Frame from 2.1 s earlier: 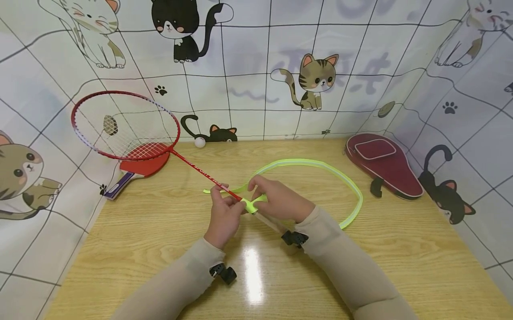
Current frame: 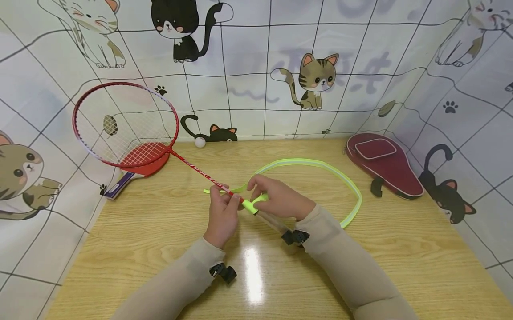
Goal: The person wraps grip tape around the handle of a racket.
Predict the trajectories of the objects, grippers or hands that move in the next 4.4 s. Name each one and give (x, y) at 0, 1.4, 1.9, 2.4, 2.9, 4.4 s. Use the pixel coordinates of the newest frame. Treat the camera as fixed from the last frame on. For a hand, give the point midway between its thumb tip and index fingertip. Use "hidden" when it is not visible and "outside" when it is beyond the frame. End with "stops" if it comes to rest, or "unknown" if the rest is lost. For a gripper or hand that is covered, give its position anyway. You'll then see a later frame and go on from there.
red and white badminton racket: (172, 151) (177, 148) (176, 147) (179, 142) (175, 139) (168, 151)

